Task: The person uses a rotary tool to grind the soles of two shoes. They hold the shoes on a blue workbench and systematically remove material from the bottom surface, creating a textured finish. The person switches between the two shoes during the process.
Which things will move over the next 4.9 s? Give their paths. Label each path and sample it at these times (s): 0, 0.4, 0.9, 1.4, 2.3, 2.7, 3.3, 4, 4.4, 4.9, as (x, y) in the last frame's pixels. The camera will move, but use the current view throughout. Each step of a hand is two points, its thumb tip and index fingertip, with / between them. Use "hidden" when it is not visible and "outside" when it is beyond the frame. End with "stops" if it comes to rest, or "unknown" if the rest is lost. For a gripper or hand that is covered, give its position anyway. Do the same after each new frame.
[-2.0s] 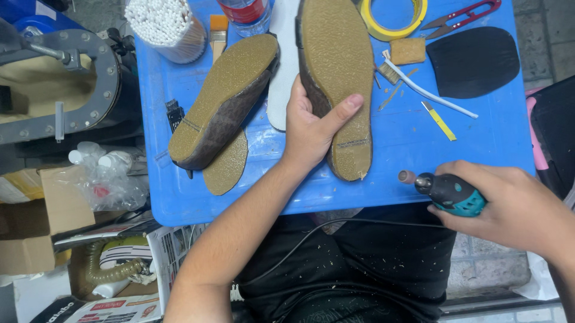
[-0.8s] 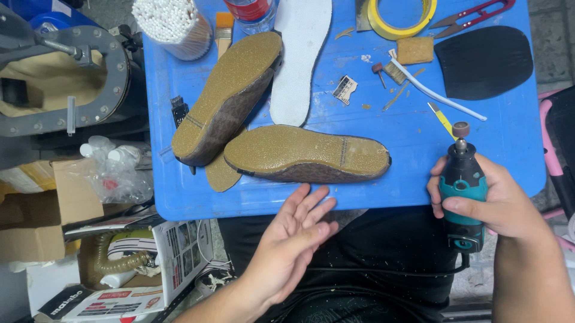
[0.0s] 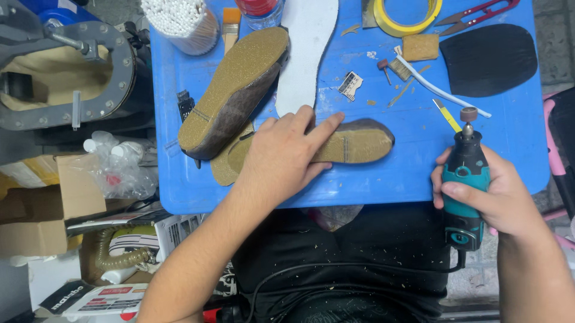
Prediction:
brown shoe with tan rubber sole: (316, 147) (316, 165) (321, 159) (316, 152) (299, 144) (337, 77) (352, 80) stops
teal and black rotary tool: (466, 186) (458, 175) (441, 181) (438, 187) (445, 188) (520, 146) (430, 157) (427, 152) (426, 158) (425, 165)
left hand: (326, 171)/(337, 117) (324, 185)/(344, 128) (326, 195)/(290, 172) (320, 180)/(286, 166) (326, 160)/(317, 137) (362, 89)/(348, 69) (369, 89)/(359, 68) (372, 92)/(360, 73) stops
right hand: (441, 187)/(439, 162) (434, 182)/(423, 155) (428, 179)/(413, 154) (429, 203)/(411, 172) (438, 206)/(417, 173) (480, 173)/(476, 121) (421, 177)/(414, 135) (420, 170)/(410, 135) (421, 175)/(411, 138) (419, 182)/(408, 144)

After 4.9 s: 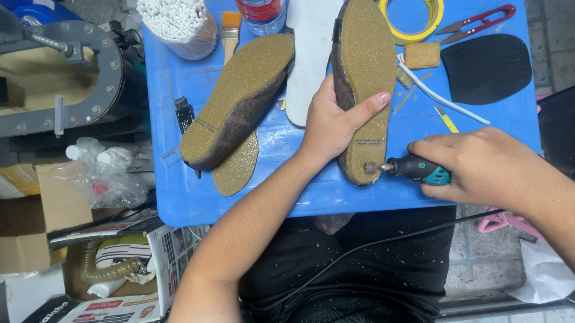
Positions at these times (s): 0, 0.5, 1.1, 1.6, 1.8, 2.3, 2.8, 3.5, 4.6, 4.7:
teal and black rotary tool: (430, 170) (432, 172) (430, 178) (437, 179) (434, 179) (434, 183) (432, 159) (428, 162) (428, 175) (428, 175)
right hand: (424, 188)/(413, 149) (425, 193)/(413, 152) (425, 197)/(412, 158) (427, 200)/(417, 159) (426, 197)/(417, 160) (426, 199)/(414, 159) (425, 176)/(416, 142) (423, 180)/(413, 146) (421, 196)/(410, 157) (422, 196)/(411, 158)

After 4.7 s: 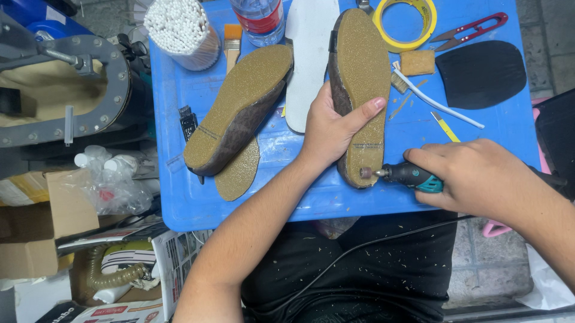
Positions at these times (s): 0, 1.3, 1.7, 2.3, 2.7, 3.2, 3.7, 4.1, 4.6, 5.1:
teal and black rotary tool: (425, 179) (432, 167) (425, 166) (426, 175) (426, 178) (427, 179) (428, 186) (428, 190) (434, 185) (428, 195)
right hand: (420, 199)/(408, 162) (424, 188)/(415, 152) (421, 184)/(410, 150) (419, 193)/(410, 158) (423, 196)/(411, 160) (419, 201)/(410, 163) (421, 206)/(410, 169) (424, 207)/(413, 173) (422, 204)/(415, 166) (422, 211)/(412, 175)

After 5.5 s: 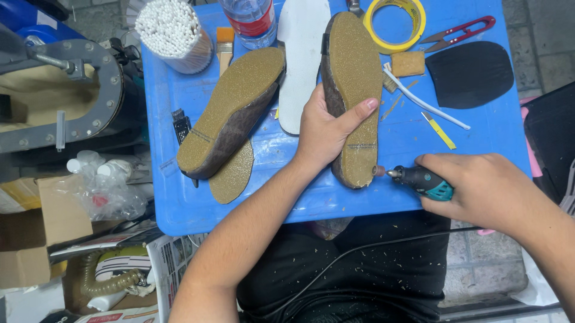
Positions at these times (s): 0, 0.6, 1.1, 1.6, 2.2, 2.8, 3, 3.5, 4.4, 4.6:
brown shoe with tan rubber sole: (353, 94) (353, 93) (350, 89) (350, 90) (351, 91) (352, 91) (351, 89) (367, 112) (332, 119) (333, 122)
teal and black rotary tool: (434, 184) (427, 194) (433, 182) (435, 177) (431, 189) (429, 182) (429, 184) (482, 186) (413, 173) (414, 174)
right hand: (421, 201)/(417, 166) (418, 211)/(408, 174) (423, 198)/(421, 162) (425, 196)/(424, 162) (420, 204)/(413, 169) (420, 200)/(412, 167) (420, 204)/(411, 169) (450, 207)/(445, 177) (415, 168)/(387, 156) (414, 170)/(388, 158)

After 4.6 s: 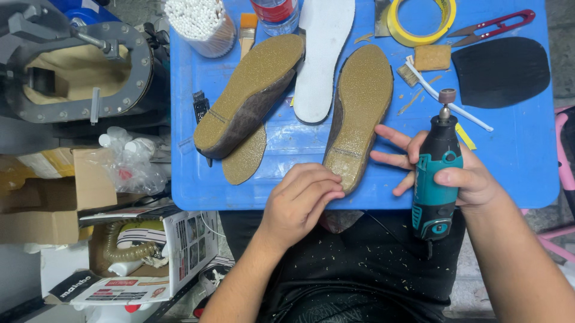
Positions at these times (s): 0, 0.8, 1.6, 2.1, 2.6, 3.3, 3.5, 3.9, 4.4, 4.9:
brown shoe with tan rubber sole: (358, 118) (360, 120) (373, 127) (364, 148) (333, 172) (336, 186) (342, 182) (361, 182) stops
teal and black rotary tool: (438, 178) (439, 179) (506, 165) (568, 154) (451, 137) (485, 155) (497, 153) (471, 151) (451, 147) (449, 151)
left hand: (339, 194)/(336, 183) (336, 180)/(328, 175) (373, 122)/(390, 118) (379, 165)/(354, 120) (359, 162)/(341, 92) (381, 150)/(381, 120) (388, 135)/(387, 120) (394, 96)/(401, 122) stops
right hand: (439, 173)/(412, 159) (439, 174)/(413, 158) (566, 147)/(517, 135) (559, 146)/(549, 123) (427, 162)/(437, 119) (459, 175)/(470, 130) (462, 173)/(472, 128) (453, 172)/(452, 131) (442, 165)/(437, 128) (440, 172)/(435, 137)

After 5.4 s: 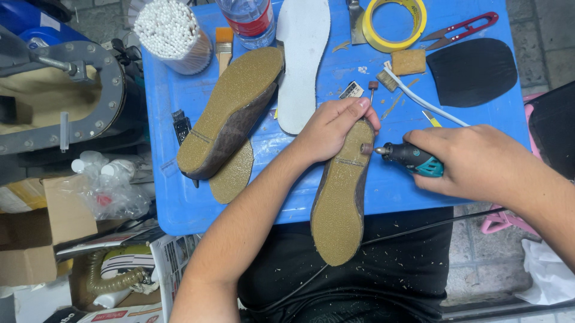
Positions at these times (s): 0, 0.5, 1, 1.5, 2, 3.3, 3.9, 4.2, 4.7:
teal and black rotary tool: (422, 161) (428, 154) (421, 158) (416, 170) (418, 170) (422, 164) (425, 152) (426, 135) (423, 140)
left hand: (366, 101)/(377, 127) (370, 100)/(374, 131) (371, 103)/(376, 128) (370, 101)/(375, 128) (370, 101)/(375, 127) (370, 100)/(374, 127) (365, 94)/(375, 127) (356, 89)/(375, 127) (357, 90)/(376, 127)
right hand: (416, 179)/(407, 144) (421, 175)/(418, 141) (416, 177)/(411, 148) (414, 185)/(407, 153) (413, 185)/(409, 154) (413, 182)/(406, 150) (413, 170)/(412, 136) (417, 155)/(417, 123) (415, 158)/(410, 124)

